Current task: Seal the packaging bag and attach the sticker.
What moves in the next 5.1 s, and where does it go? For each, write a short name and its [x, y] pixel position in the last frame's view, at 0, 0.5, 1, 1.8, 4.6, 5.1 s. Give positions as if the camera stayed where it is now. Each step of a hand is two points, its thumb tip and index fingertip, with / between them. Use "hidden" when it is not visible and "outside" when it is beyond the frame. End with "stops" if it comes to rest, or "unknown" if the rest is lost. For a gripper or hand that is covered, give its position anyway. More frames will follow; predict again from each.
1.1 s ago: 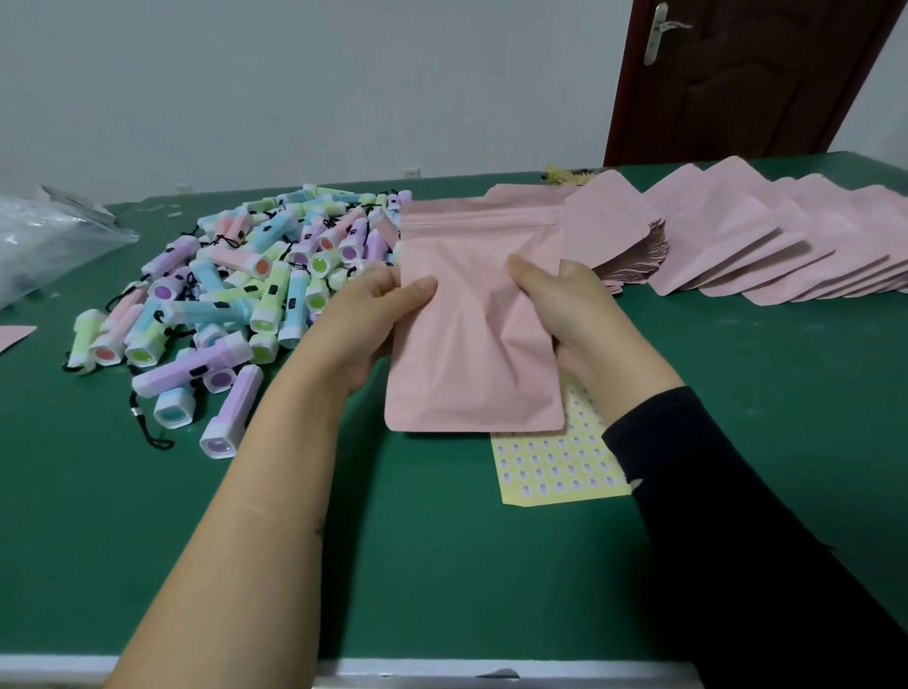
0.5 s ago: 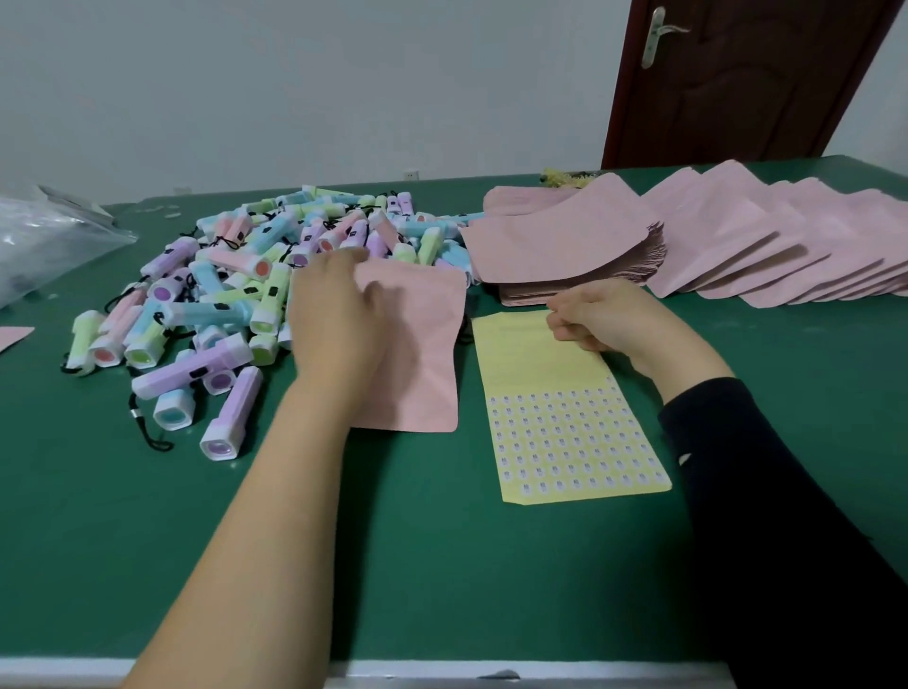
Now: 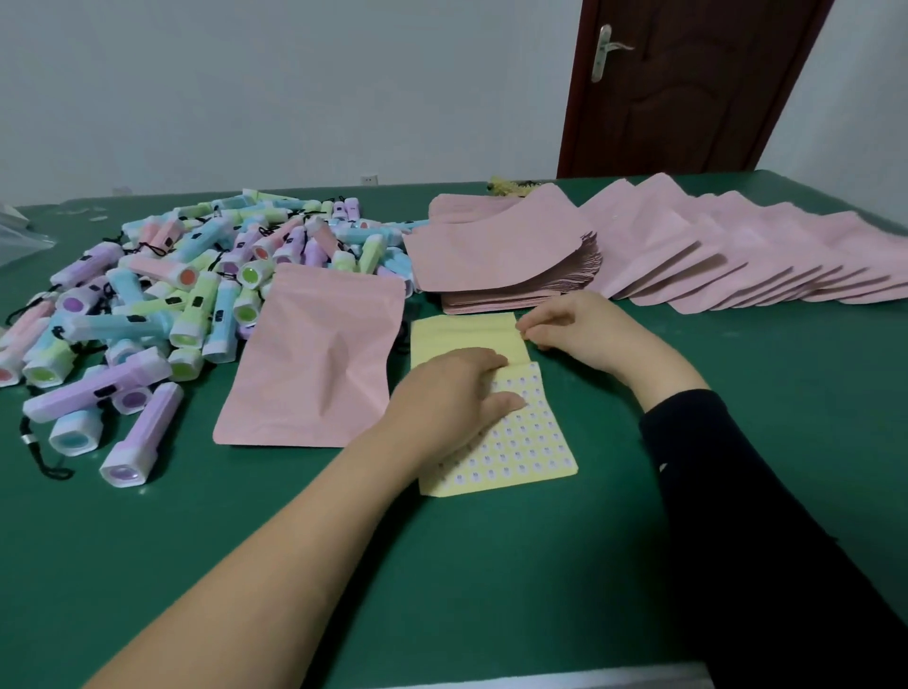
pink packaging bag: [315, 358] [315, 358] [315, 358] [328, 357] hidden [377, 339]
yellow sticker sheet: [490, 402] [485, 407] [488, 400] [484, 422] stops
small round sticker: hidden hidden [524, 368] [403, 332] [422, 283] [411, 260]
left hand: [523, 393]/[503, 350] [521, 393]/[504, 356] [510, 366]/[496, 361] [293, 314]/[262, 297] unknown
right hand: [525, 334]/[512, 329] [517, 360]/[508, 351] [520, 360]/[519, 359] [399, 343]/[400, 334] [431, 283]/[419, 278] [428, 294]/[443, 289]

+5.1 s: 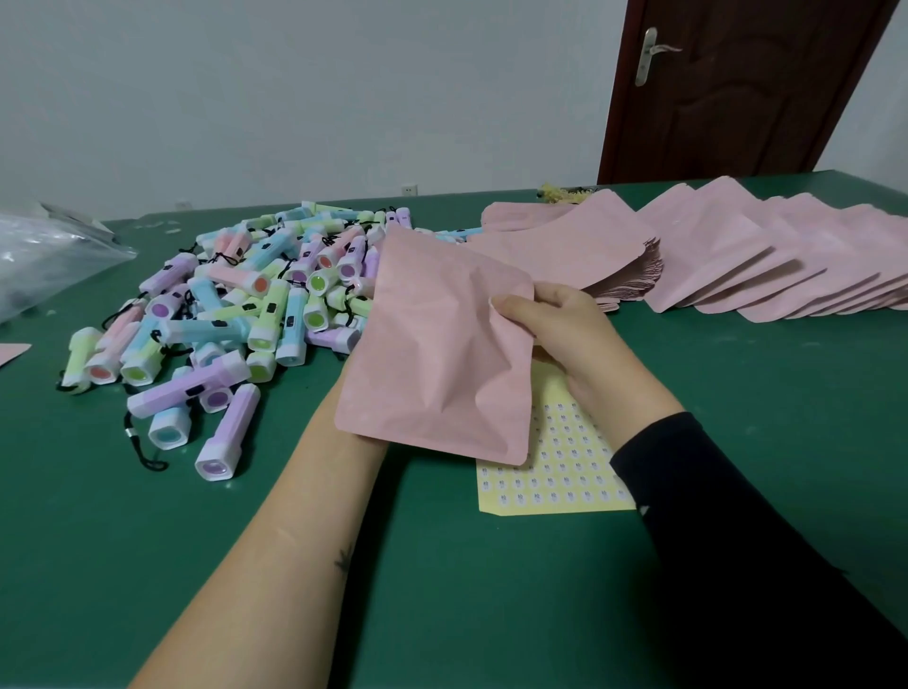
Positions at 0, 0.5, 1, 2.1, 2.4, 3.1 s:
pink packaging bag: [443, 345] [479, 329] [454, 290] [699, 144] [743, 173] [690, 209]
small round sticker: [479, 268] [469, 245] [459, 221] hidden hidden hidden
right hand: [493, 301]/[505, 296] [527, 280]/[525, 273] [529, 241]/[504, 239] [682, 212]/[678, 206] [725, 222]/[738, 211] [700, 256]/[701, 238]

